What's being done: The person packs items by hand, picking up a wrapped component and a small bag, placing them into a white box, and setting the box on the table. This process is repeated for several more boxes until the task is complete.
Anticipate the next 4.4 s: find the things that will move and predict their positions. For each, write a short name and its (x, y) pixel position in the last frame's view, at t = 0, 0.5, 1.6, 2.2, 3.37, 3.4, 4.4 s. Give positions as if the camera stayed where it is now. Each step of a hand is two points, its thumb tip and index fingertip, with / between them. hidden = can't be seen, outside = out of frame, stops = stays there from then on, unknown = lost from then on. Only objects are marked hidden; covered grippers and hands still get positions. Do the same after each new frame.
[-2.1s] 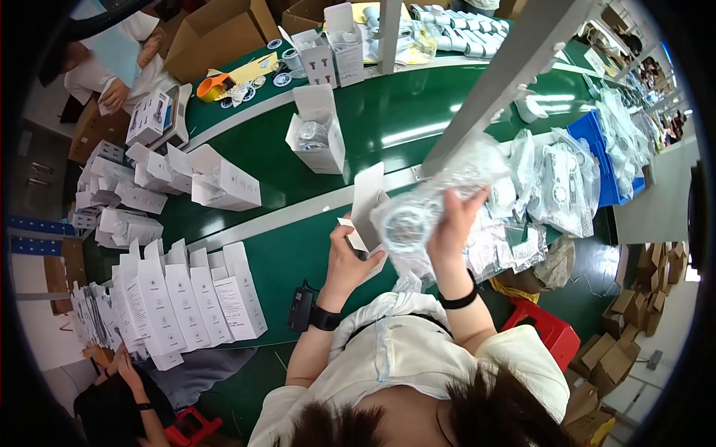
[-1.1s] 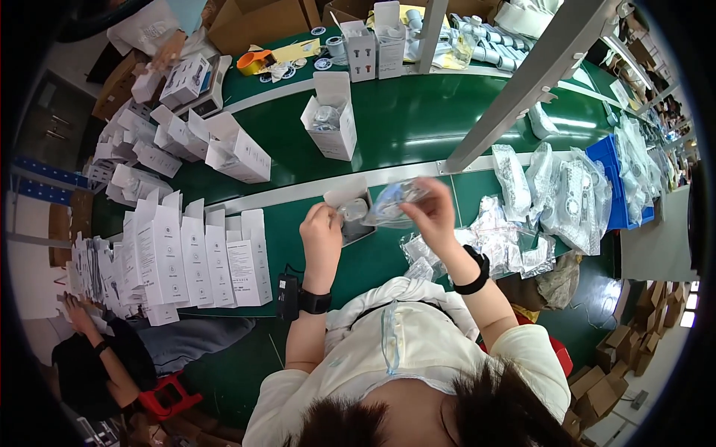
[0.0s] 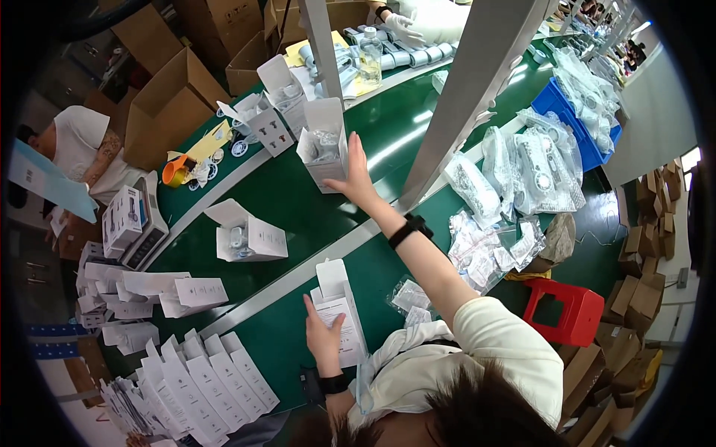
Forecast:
white carton box: (324, 148) (233, 251) stops
white carton box: (338, 315) (330, 289) (310, 296) (320, 287) (331, 153) (332, 153) (254, 204)
bubble-wrapped component: (472, 189) (468, 183) (319, 306) hidden hidden hidden hidden
small plastic accessory bag: hidden hidden (481, 216) (322, 315) (320, 161) (321, 162) hidden
left hand: (345, 317)/(315, 301) (343, 307)/(306, 283) (336, 322)/(296, 319) (305, 311)/(300, 312) (276, 359)/(249, 353) (266, 366)/(236, 363) (379, 333)/(334, 293)
right hand: (335, 177)/(352, 136) (459, 179)/(461, 156) (476, 214)/(481, 202) (337, 312)/(331, 305) (310, 187)/(334, 136) (313, 183)/(337, 133) (458, 164)/(459, 160)

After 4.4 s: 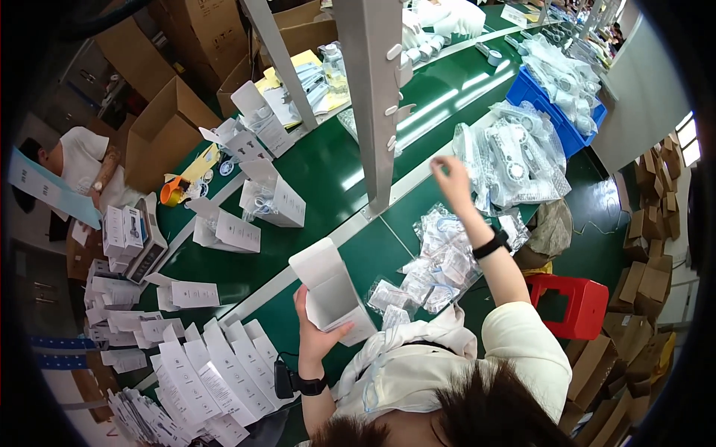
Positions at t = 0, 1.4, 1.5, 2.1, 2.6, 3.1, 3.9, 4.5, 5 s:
white carton box: (332, 293) (299, 304) (299, 305) (286, 314) (275, 322) (278, 313) (234, 224) stops
white carton box: hidden hidden hidden hidden hidden (234, 356) (318, 314) (304, 281) (297, 287)
bubble-wrapped component: (470, 162) (307, 306) (304, 306) hidden hidden hidden hidden hidden hidden
bubble-wrapped component: (328, 161) (328, 161) (328, 161) (328, 161) (328, 161) (328, 161) (297, 185) (280, 274) (278, 313)
small plastic accessory bag: hidden (450, 221) (443, 217) (307, 317) (303, 311) (310, 305) hidden hidden hidden
left hand: (352, 326)/(308, 287) (322, 322)/(286, 314) (321, 321)/(285, 313) (298, 310)/(293, 314) (273, 323)/(263, 321) (255, 368)/(217, 359) (314, 303)/(297, 286) (327, 294)/(289, 292) (318, 300)/(284, 305)
right hand: (431, 164)/(433, 160) (454, 231)/(462, 215) (444, 225)/(452, 211) (336, 304)/(319, 310) (319, 320)/(309, 309) (325, 310)/(301, 268) (315, 181)/(314, 146) (313, 251)/(340, 213) (441, 220)/(445, 200)

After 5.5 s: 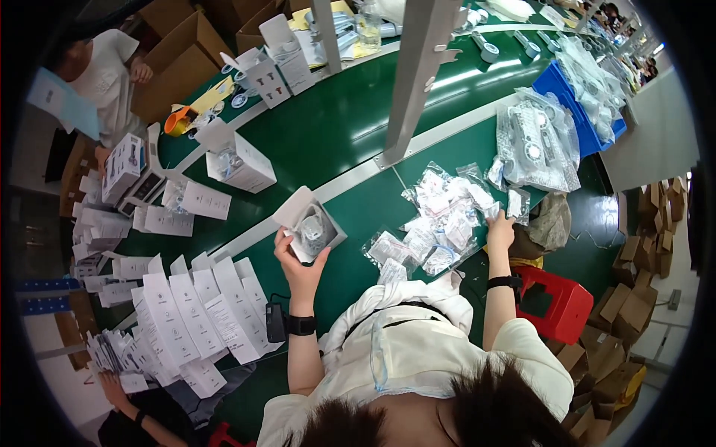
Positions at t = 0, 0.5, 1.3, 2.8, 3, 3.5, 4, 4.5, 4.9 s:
white carton box: (310, 226) (289, 238) (281, 243) (292, 122) (276, 139) stops
white carton box: hidden hidden hidden (280, 251) (280, 248) (305, 226) (317, 226) (287, 230) (276, 250)
bubble-wrapped component: hidden hidden hidden hidden hidden (521, 124) (337, 179) (292, 240) (281, 250)
small plastic accessory bag: (490, 210) (385, 188) (306, 243) hidden hidden hidden hidden hidden hidden
small plastic accessory bag: (517, 205) (517, 205) (517, 205) (517, 205) (517, 205) (517, 205) (517, 205) (509, 196) (438, 180)
left hand: (326, 250)/(289, 238) (303, 238)/(294, 236) (295, 237)/(290, 232) (283, 270)/(241, 268) (279, 269)/(231, 262) (323, 250)/(288, 220) (340, 242)/(298, 229) (314, 248)/(273, 245) (289, 261)/(277, 258)
right hand: (486, 220)/(500, 211) (406, 191)/(401, 172) (338, 245)/(327, 241) (297, 169)/(316, 121) (410, 176)/(410, 175) (514, 124)/(526, 99) (337, 197)/(353, 162) (503, 189)/(524, 182) (440, 188)/(448, 171)

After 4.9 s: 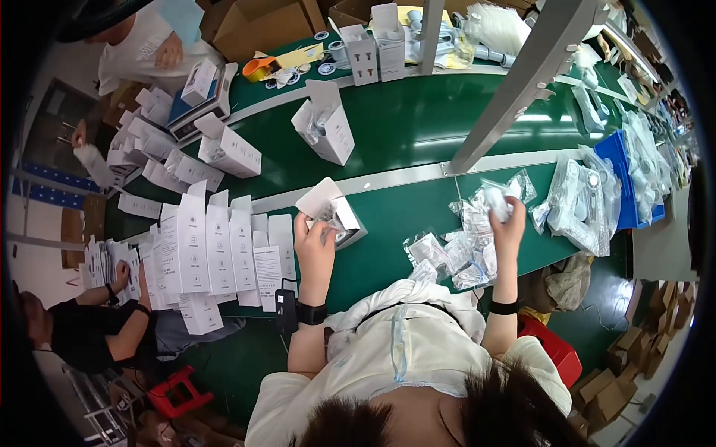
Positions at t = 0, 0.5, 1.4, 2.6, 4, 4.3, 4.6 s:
white carton box: (332, 215) (334, 211) (339, 158) (324, 121) stops
white carton box: hidden hidden (291, 259) (344, 211) (359, 214) (364, 223) (363, 217)
bubble-wrapped component: hidden hidden hidden (538, 156) (364, 220) (369, 228) (369, 221)
small plastic accessory bag: (498, 201) (326, 238) hidden hidden hidden hidden hidden
small plastic accessory bag: (520, 187) (520, 187) (520, 187) (520, 187) (520, 187) (516, 189) (491, 181)
left hand: (336, 232)/(327, 225) (320, 221)/(315, 221) (301, 275)/(283, 243) (372, 235)/(331, 193) (383, 242)/(347, 220) (375, 244)/(358, 225) (363, 232)/(356, 228)
right hand: (494, 211)/(506, 198) (347, 240)/(341, 236) (343, 192)/(359, 144) (532, 185)/(543, 162) (456, 165)/(459, 150) (509, 196)/(519, 180) (490, 184)/(510, 172)

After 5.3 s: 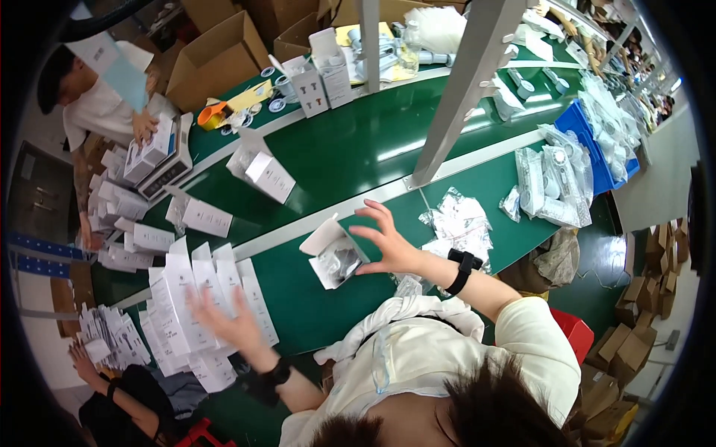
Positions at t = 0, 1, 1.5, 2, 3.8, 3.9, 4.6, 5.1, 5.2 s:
white carton box: (335, 253) (264, 153) stops
white carton box: hidden (359, 260) (357, 245) (362, 229) (318, 168) (325, 156) (298, 160) stops
white carton box: hidden hidden hidden hidden (226, 287) (243, 279) (325, 272) (338, 237) (342, 232)
bubble-wrapped component: (529, 181) (527, 171) (524, 179) (410, 198) (319, 175) (326, 161) hidden hidden hidden
bubble-wrapped component: hidden hidden hidden hidden hidden hidden (435, 99) (434, 114) (476, 144)
left hand: (236, 288)/(206, 284) (349, 268)/(316, 246) (363, 261)/(327, 231) (380, 258)/(346, 239) (244, 309)/(196, 291) (264, 302)/(214, 284) (327, 262)/(310, 249) (353, 257)/(327, 227) (359, 254)/(330, 232)
right hand: (354, 271)/(345, 229) (506, 169)/(521, 157) (522, 175)/(535, 155) (414, 177)/(440, 163) (325, 213)/(335, 154) (324, 196)/(338, 140) (444, 106)/(452, 100) (442, 117)/(443, 108) (480, 127)/(476, 122)

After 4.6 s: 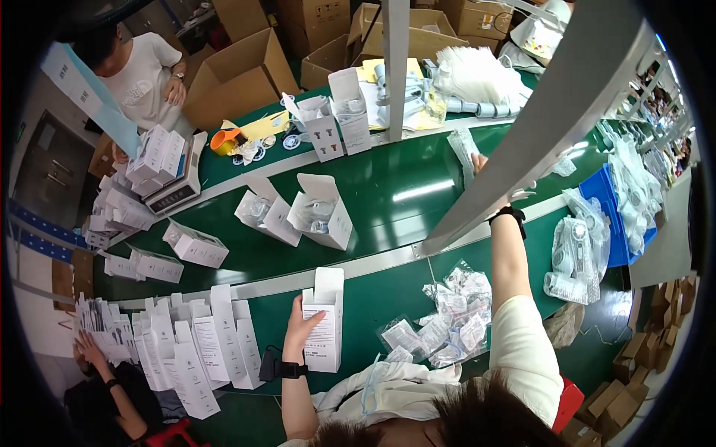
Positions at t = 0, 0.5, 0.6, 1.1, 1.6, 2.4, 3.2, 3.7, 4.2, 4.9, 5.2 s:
white carton box: (322, 321) (342, 295) (347, 289) (345, 303) (332, 289) (338, 277) (332, 288) (314, 261) (320, 195) stops
white carton box: hidden hidden hidden hidden hidden (217, 340) (227, 317) (318, 336) (323, 322) (348, 302) (353, 292)
bubble-wrapped component: (465, 154) (462, 173) (500, 215) (353, 282) (335, 308) hidden hidden hidden hidden hidden hidden
bubble-wrapped component: (566, 288) (566, 288) (566, 288) (566, 288) (566, 288) (566, 288) (566, 288) (566, 288) (566, 288) (529, 295) (433, 291)
small plastic accessory bag: hidden hidden hidden hidden (482, 278) (326, 314) (330, 308) (327, 278) hidden hidden hidden
left hand: (325, 314)/(311, 296) (350, 319)/(328, 288) (356, 318)/(329, 295) (370, 324)/(337, 313) (341, 327)/(312, 314) (316, 307)/(311, 305) (243, 328)/(209, 307) (307, 327)/(285, 312) (302, 324)/(284, 299) (355, 323)/(331, 291) (368, 315)/(339, 300)
right hand: (474, 163)/(483, 157) (469, 178)/(473, 167) (508, 198)/(504, 189) (366, 305)/(386, 279) (482, 284)/(490, 265) (342, 332)/(339, 326) (348, 329)/(329, 320) (334, 298)/(336, 242) (455, 277)/(457, 259) (525, 293)/(536, 276) (457, 264)/(466, 244)

